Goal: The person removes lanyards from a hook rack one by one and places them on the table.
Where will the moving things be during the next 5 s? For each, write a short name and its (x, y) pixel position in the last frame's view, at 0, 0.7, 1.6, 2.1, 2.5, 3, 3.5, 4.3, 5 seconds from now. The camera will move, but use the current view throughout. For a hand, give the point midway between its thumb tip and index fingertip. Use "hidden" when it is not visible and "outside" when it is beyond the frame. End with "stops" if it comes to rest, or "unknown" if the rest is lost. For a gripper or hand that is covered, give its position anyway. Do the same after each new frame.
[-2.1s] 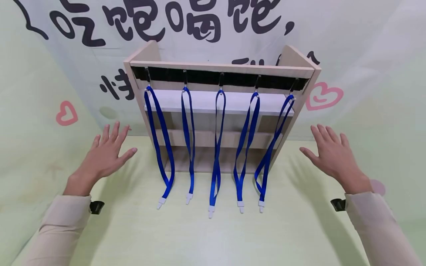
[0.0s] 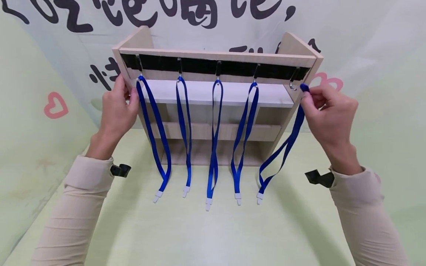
blue lanyard with white clip: (292, 140) (319, 147) (295, 162) (291, 172) (289, 171) stops
right hand: (311, 92) (377, 93) (308, 154) (304, 171) (301, 176) (304, 162) (288, 141) (254, 97) (261, 89)

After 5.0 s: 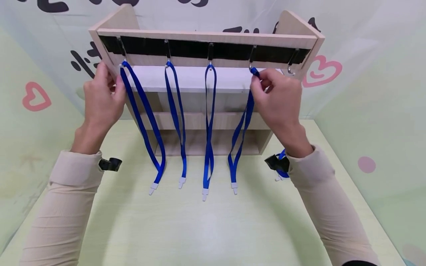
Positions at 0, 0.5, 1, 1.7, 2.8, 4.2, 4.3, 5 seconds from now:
blue lanyard with white clip: (242, 129) (271, 127) (275, 131) (253, 148) (251, 175) (243, 172) stops
right hand: (257, 76) (303, 75) (307, 85) (270, 130) (257, 167) (246, 132) (242, 122) (218, 89)

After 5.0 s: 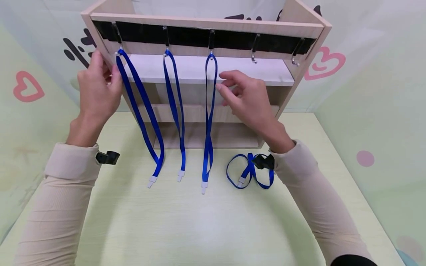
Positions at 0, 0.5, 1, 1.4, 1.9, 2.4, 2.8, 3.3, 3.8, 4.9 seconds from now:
blue lanyard with white clip: (209, 123) (206, 123) (205, 123) (209, 134) (202, 151) (204, 169) (204, 166) (196, 166) (204, 162) (199, 161)
right hand: (219, 81) (202, 72) (208, 67) (212, 92) (210, 136) (217, 167) (209, 154) (195, 174) (206, 174) (195, 131)

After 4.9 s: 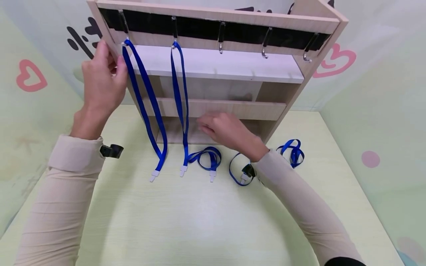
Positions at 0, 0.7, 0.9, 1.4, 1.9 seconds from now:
blue lanyard with white clip: (182, 107) (180, 110) (179, 110) (178, 111) (164, 112)
right hand: (200, 127) (170, 68) (165, 65) (168, 58) (152, 63)

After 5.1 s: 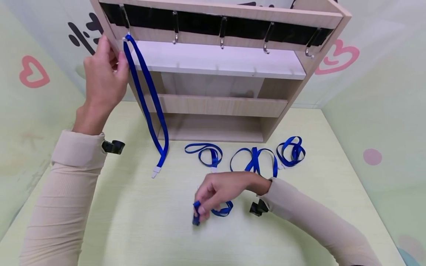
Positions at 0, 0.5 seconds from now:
right hand: (200, 216) (221, 204)

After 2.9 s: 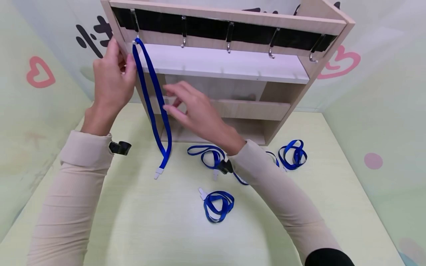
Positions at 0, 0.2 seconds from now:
right hand: (163, 97) (150, 80)

